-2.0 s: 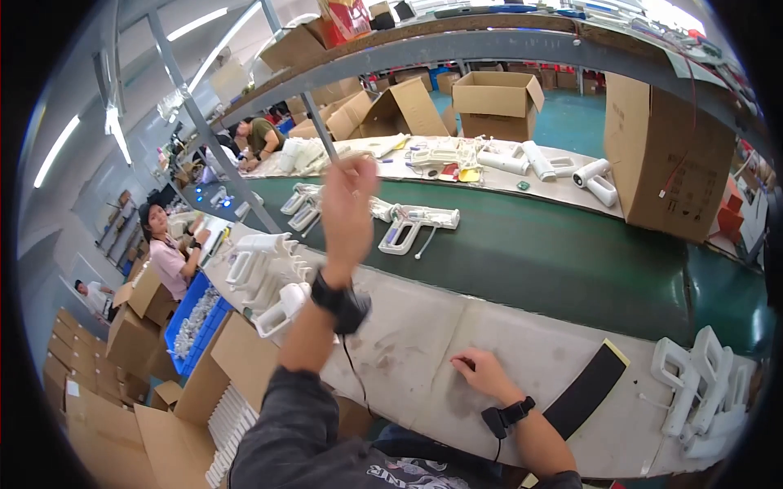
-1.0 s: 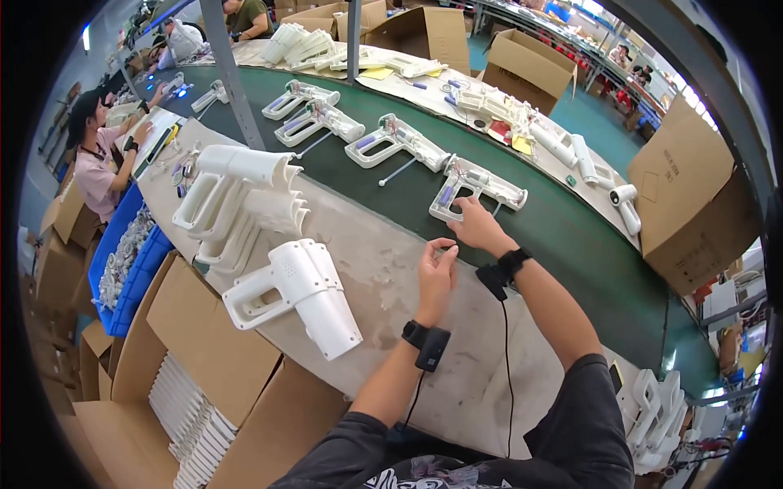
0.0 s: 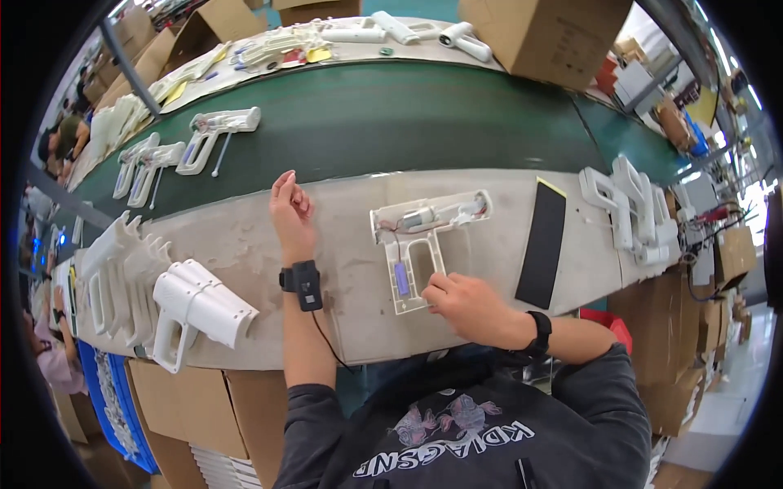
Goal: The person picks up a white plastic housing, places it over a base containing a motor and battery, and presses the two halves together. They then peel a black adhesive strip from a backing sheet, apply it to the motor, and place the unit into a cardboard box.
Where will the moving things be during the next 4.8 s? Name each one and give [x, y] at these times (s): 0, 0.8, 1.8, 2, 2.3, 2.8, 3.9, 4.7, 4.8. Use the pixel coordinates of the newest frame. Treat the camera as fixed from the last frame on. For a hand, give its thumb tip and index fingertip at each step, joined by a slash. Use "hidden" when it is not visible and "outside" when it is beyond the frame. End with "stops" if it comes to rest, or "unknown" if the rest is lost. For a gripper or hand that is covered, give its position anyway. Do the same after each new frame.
black adhesive sheet with yellow backing: [542, 243] [549, 244] [434, 285] [434, 319] [439, 319] [439, 341] [440, 348] [441, 383] [441, 382]
small black adhesive pad: hidden hidden hidden hidden [499, 262] [433, 218] stops
small black adhesive pad: hidden hidden hidden hidden hidden hidden [486, 303] [409, 287] [408, 286]
left hand: [289, 175]/[292, 171] [344, 183]/[353, 176] [434, 298]/[449, 262] [441, 330]/[464, 297] [437, 340]/[458, 317] [444, 358]/[474, 340] [454, 354]/[479, 331] [462, 393]/[499, 375] [462, 392]/[499, 375]
right hand: [435, 308]/[434, 297] [528, 259]/[573, 235] [483, 241]/[475, 220] [489, 294]/[476, 281] [495, 263]/[484, 254] [437, 224]/[426, 209] [503, 312]/[489, 298] [435, 284]/[406, 286] [433, 284]/[406, 285]

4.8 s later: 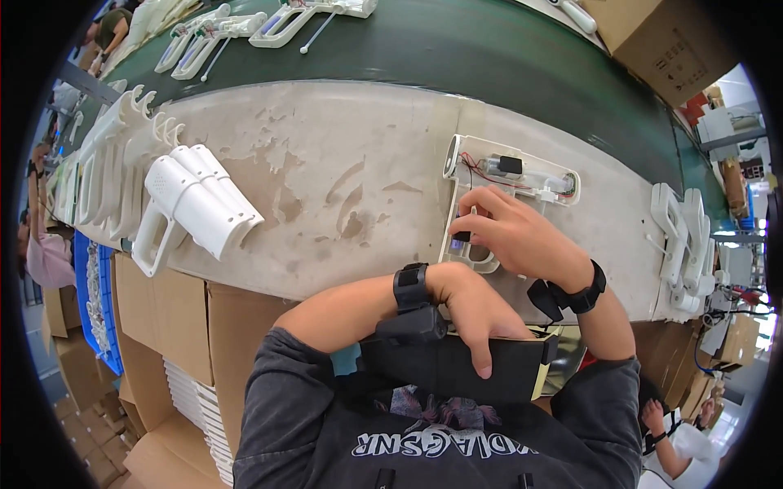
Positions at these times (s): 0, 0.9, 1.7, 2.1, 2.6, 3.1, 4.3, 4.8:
white plastic housing cover: [191, 205] [191, 205] [193, 196] [413, 163] [512, 176] [504, 178] [511, 179] [512, 178]
black adhesive sheet with yellow backing: [462, 363] [561, 257] [591, 251] stops
left hand: [482, 382]/[524, 372] [548, 277]/[571, 214] [176, 247]/[136, 191] [368, 234]/[306, 150] [461, 170]/[427, 90] [465, 177]/[475, 130] [469, 182]/[487, 135] [470, 183]/[484, 137]
right hand: [486, 242]/[458, 233] [604, 260]/[614, 223] [634, 246]/[643, 225] [582, 278]/[625, 203] [569, 210]/[578, 154] [556, 207]/[559, 158] [552, 212]/[558, 159] [556, 195]/[553, 160]

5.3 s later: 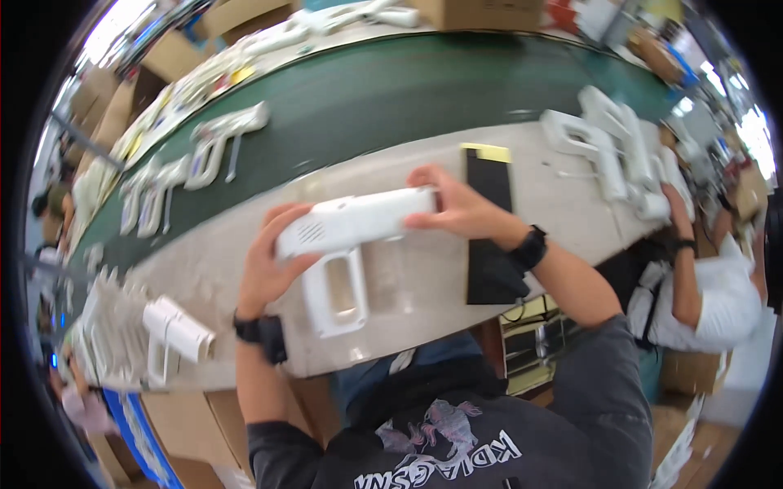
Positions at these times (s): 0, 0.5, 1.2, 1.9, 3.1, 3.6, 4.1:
white base with motor and battery: [351, 242] [492, 228] [580, 199] [551, 209] stops
white base with motor and battery: [224, 137] [224, 137] [224, 137] [224, 137] [267, 112] [304, 153] [361, 230]
white plastic housing cover: [347, 230] [498, 219] [585, 194] [554, 205] stops
left hand: [314, 259]/[307, 210] [345, 253]/[342, 206] [320, 239]/[326, 226] [322, 222]/[327, 207] [228, 216]/[229, 208] [219, 221]/[222, 214] [229, 216]/[233, 213]
right hand: [407, 221]/[405, 181] [561, 222]/[544, 209] [619, 224]/[612, 222] [473, 201]/[462, 190] [255, 157]/[250, 150] [334, 235]/[321, 228] [391, 312]/[380, 305]

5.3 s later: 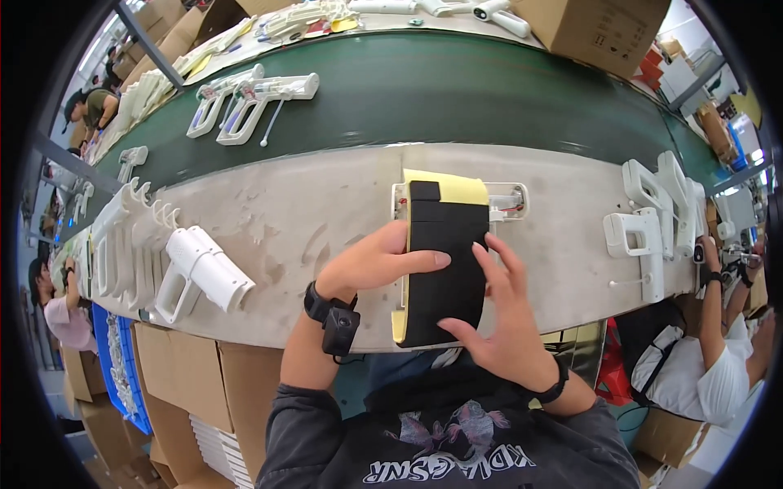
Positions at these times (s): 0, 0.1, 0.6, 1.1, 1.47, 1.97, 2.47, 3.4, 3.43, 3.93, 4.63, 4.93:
black adhesive sheet with yellow backing: [444, 260] [443, 270] [464, 348] [475, 351] [478, 343] [478, 337] [478, 332] [479, 321] [478, 317] [467, 287] [307, 348] [323, 319]
small black adhesive pad: [425, 191] [432, 208] [480, 297] [468, 208] [470, 171] [449, 197] stops
small black adhesive pad: hidden hidden hidden hidden hidden hidden hidden hidden hidden [511, 260] [457, 262] [412, 265]
left hand: [445, 269]/[460, 238] [435, 291]/[459, 263] [460, 366]/[484, 356] [462, 369]/[505, 344] [459, 369]/[495, 354] [464, 363]/[503, 341] [464, 358]/[500, 340] [461, 349]/[494, 329] [461, 346]/[493, 326] [464, 305]/[485, 277] [293, 359]/[295, 307] [305, 314]/[298, 291]
right hand: [451, 323]/[483, 245] [472, 318]/[496, 249] [495, 309]/[483, 284] [477, 226]/[470, 210] [479, 185]/[473, 164] [458, 206]/[449, 189] [456, 210]/[447, 190] [473, 210]/[464, 183] [480, 212]/[470, 186] [515, 275]/[511, 251] [479, 259]/[460, 241] [442, 265]/[410, 263]

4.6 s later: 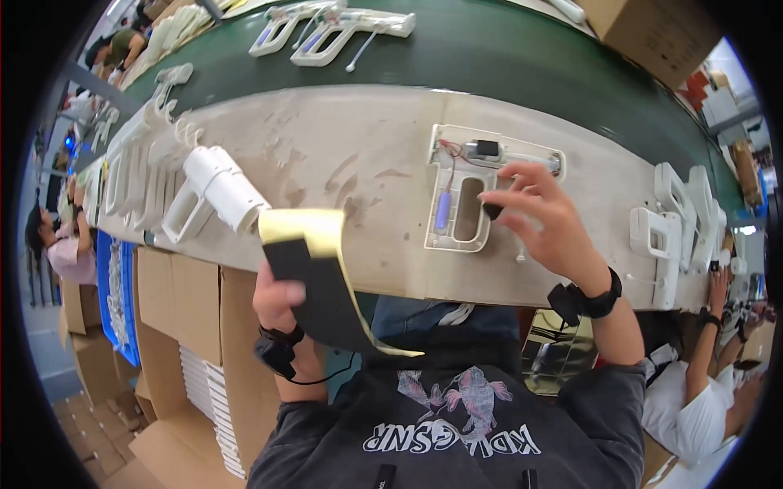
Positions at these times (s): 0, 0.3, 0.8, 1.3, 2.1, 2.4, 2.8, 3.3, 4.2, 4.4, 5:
white base with motor and battery: [482, 165] [482, 165] [482, 165] [482, 165] [482, 165] [482, 165] [482, 165] [482, 165] [482, 165] [491, 174] [550, 221]
white plastic housing cover: [217, 189] [217, 189] [217, 189] [217, 189] [207, 181] [445, 142] [498, 144] [486, 160] [486, 163] [485, 164] [543, 203]
black adhesive sheet with yellow backing: [316, 281] [337, 256] [337, 255] [582, 258] [572, 256] stops
small black adhesive pad: [492, 209] [443, 208] [444, 210] [446, 208] [446, 208] [446, 208] hidden hidden hidden hidden hidden
left hand: [299, 288]/[312, 232] [320, 244]/[316, 221] [324, 245]/[319, 217] [413, 250]/[402, 188] [199, 228]/[159, 186] [416, 204]/[353, 145] [447, 158]/[399, 99] [447, 160]/[452, 116] [441, 172]/[449, 124] [445, 166]/[457, 123] [481, 203]/[511, 118]
right hand: [511, 214]/[497, 189] [471, 215]/[440, 206] [485, 207]/[448, 196] [605, 274]/[614, 217] [591, 255]/[599, 216] [533, 201]/[549, 140] [560, 177]/[568, 126] [548, 188]/[547, 140] [544, 189]/[542, 145] [546, 181]/[540, 147] [600, 250]/[587, 205]

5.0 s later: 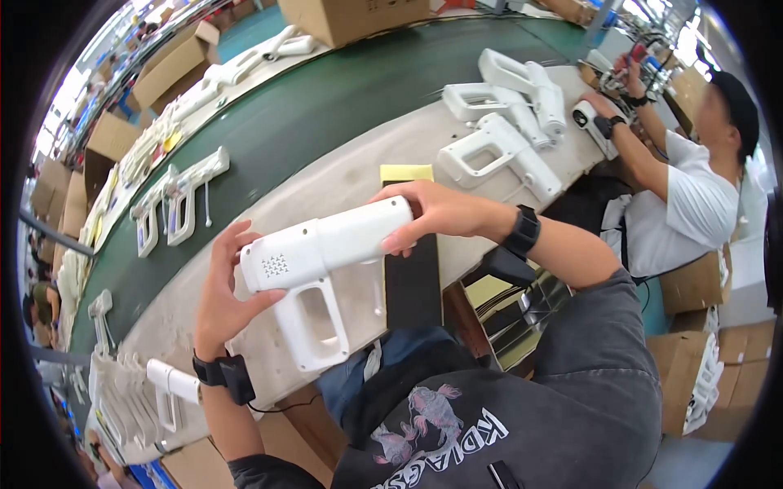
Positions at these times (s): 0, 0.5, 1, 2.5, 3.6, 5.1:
white base with motor and battery: [322, 267] [509, 109] [518, 113] [493, 116] stops
white base with motor and battery: [196, 185] [196, 185] [213, 175] [287, 287] [264, 293] [264, 293]
white plastic housing cover: [318, 253] [512, 103] [519, 109] [493, 112] stops
black adhesive sheet with yellow backing: [411, 257] [411, 257] [411, 257] [405, 288] [290, 378] [305, 406]
small black adhesive pad: hidden hidden hidden hidden [275, 365] [240, 287]
left hand: [279, 293]/[252, 219] [267, 255]/[260, 226] [210, 218]/[173, 216] [309, 351]/[256, 351] [295, 384]/[286, 373] [311, 401]/[299, 394]
right hand: [389, 243]/[365, 213] [552, 124]/[544, 126] [562, 139]/[564, 142] [410, 245]/[404, 224] [305, 366]/[278, 353] [305, 389]/[284, 379]

